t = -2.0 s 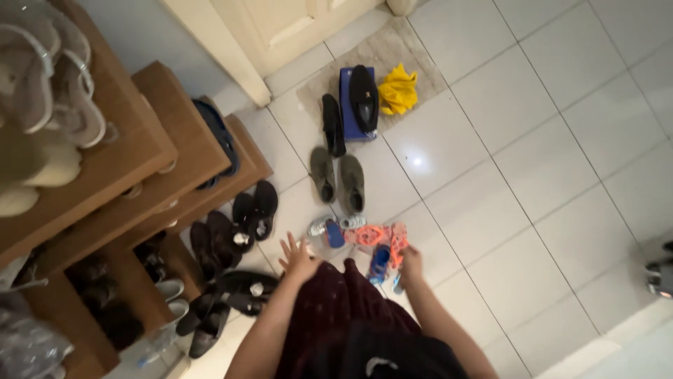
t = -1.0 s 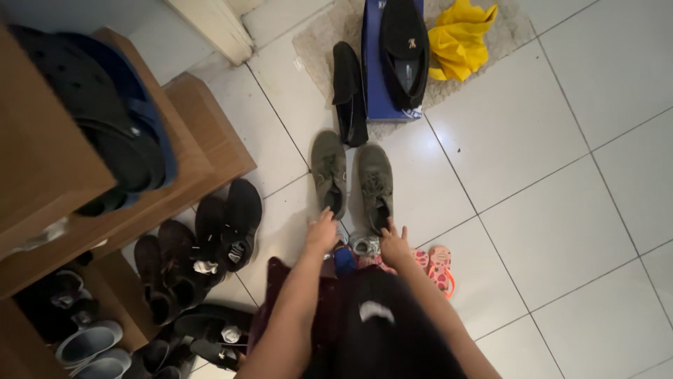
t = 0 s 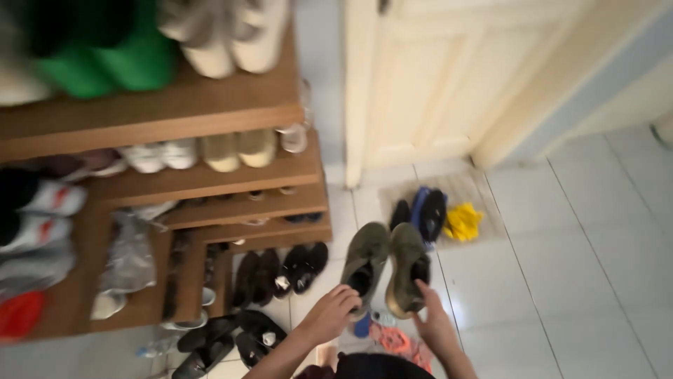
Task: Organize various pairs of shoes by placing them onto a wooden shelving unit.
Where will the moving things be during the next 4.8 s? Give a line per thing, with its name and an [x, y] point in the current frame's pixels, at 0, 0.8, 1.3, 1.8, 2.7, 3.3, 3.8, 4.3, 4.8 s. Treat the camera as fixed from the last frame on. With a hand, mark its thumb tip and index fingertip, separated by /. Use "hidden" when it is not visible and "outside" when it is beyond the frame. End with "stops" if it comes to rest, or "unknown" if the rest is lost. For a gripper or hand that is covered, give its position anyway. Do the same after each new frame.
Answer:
olive green Nike sneaker: [364, 265] [300, 142] outside outside outside outside outside outside outside
olive green Nike sneaker: [407, 268] [404, 123] outside outside outside outside outside outside outside
left hand: [350, 317]/[359, 305] [285, 294]/[275, 308] [131, 232]/[104, 238] unknown
right hand: [410, 315]/[416, 283] [409, 256]/[422, 234] [375, 132]/[372, 53] outside outside outside outside outside outside

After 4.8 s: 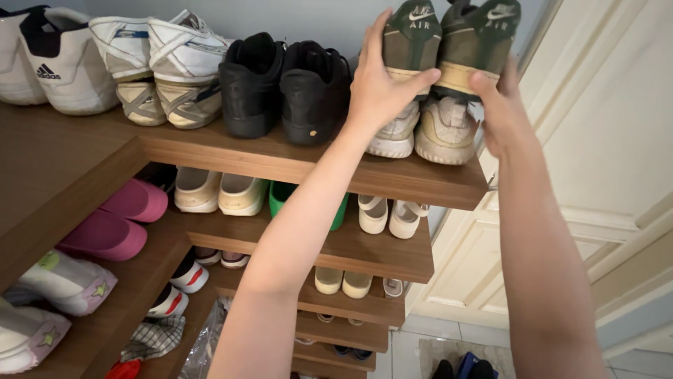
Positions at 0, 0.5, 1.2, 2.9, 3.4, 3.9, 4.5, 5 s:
olive green Nike sneaker: [411, 44] [406, 47] [404, 50] [281, 8] [282, 13] hidden hidden hidden
olive green Nike sneaker: [476, 46] [470, 51] [485, 54] [338, 14] [337, 20] [342, 55] hidden hidden
left hand: [434, 79]/[387, 10] [428, 78]/[382, 16] [428, 81]/[381, 8] [299, 22]/outside [300, 5]/outside [305, 70]/[249, 30] outside/[323, 371] outside
right hand: [465, 79]/[500, 40] [467, 81]/[495, 44] [475, 79]/[531, 19] [331, 16]/outside [333, 14]/outside [420, 74]/[459, 26] outside outside

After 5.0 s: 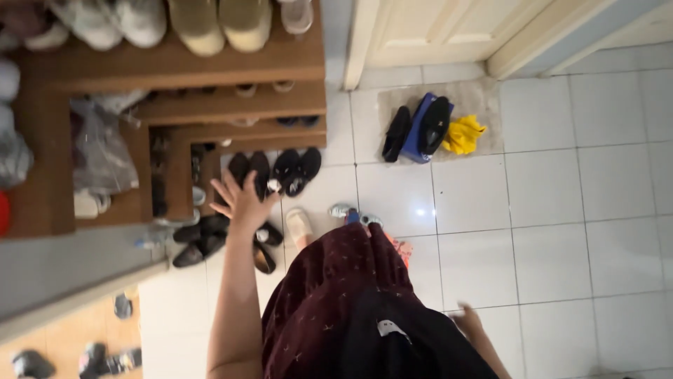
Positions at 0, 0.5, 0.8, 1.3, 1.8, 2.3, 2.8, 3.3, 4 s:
black sneaker with white sock inside: [282, 172] [282, 172] [282, 172] [282, 172] [282, 172] [272, 193] [265, 218] [236, 211] outside
black sneaker with grey sole: [304, 172] [304, 172] [304, 172] [304, 172] [304, 172] [296, 188] [301, 205] [351, 168] outside
left hand: [282, 197]/[255, 173] [231, 269]/[198, 256] [234, 275]/[204, 259] [267, 272]/[252, 257] [276, 206]/[274, 201] [282, 219]/[284, 213] [276, 250]/[278, 247] [247, 267]/[242, 265] outside
right hand: [446, 311]/[458, 298] [402, 229]/[405, 204] [404, 258]/[410, 236] [349, 234]/[349, 226] [293, 207]/[291, 199] [303, 217]/[303, 211] [310, 235]/[312, 214] [356, 216]/[378, 189] [560, 27]/outside

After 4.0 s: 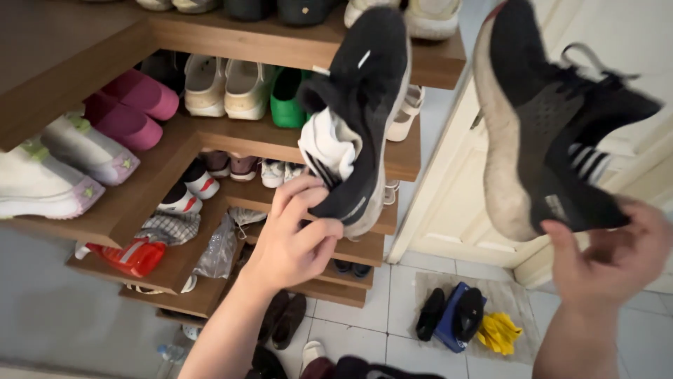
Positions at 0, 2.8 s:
black sneaker with white sock inside: [357, 121] outside
black sneaker with grey sole: [547, 132] outside
left hand: [331, 230]/[337, 229] outside
right hand: [544, 229]/[618, 209] outside

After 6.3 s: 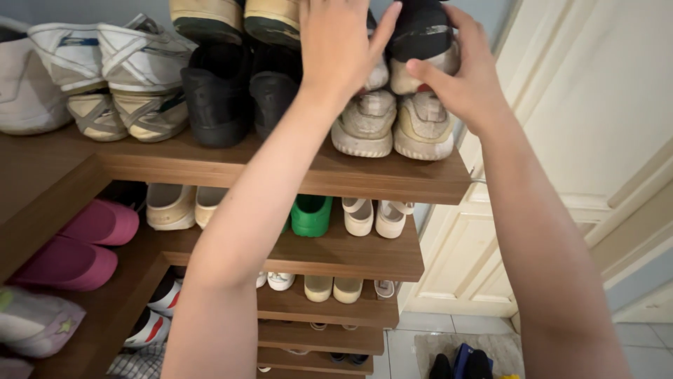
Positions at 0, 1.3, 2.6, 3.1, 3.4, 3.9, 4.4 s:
left hand: [400, 7]/outside outside outside outside outside outside outside
right hand: [412, 66]/[441, 8] outside/[447, 371] outside outside outside outside outside

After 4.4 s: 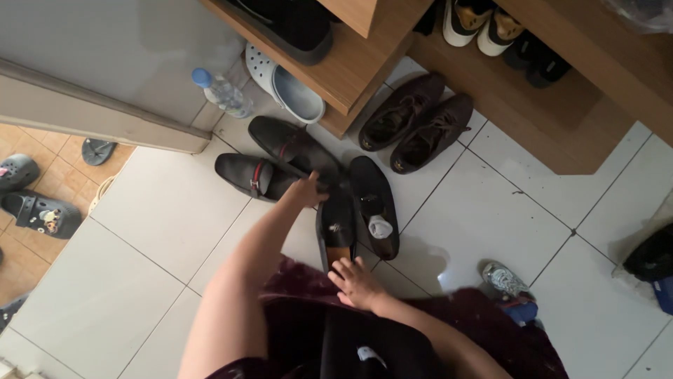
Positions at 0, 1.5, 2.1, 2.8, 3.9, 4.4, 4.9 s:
black loafer with red stripe: [258, 178] [235, 197] [244, 212] [255, 212] hidden hidden hidden
black loafer with red stripe: [296, 149] [272, 193] [274, 192] [300, 189] hidden hidden hidden
left hand: [328, 196]/[315, 171] [281, 243]/[267, 232] [280, 259]/[266, 233] [291, 257]/[270, 236] unknown
right hand: [336, 294]/[328, 271] [346, 269]/[357, 269] [301, 252]/[293, 232] [316, 269]/[311, 241] unknown

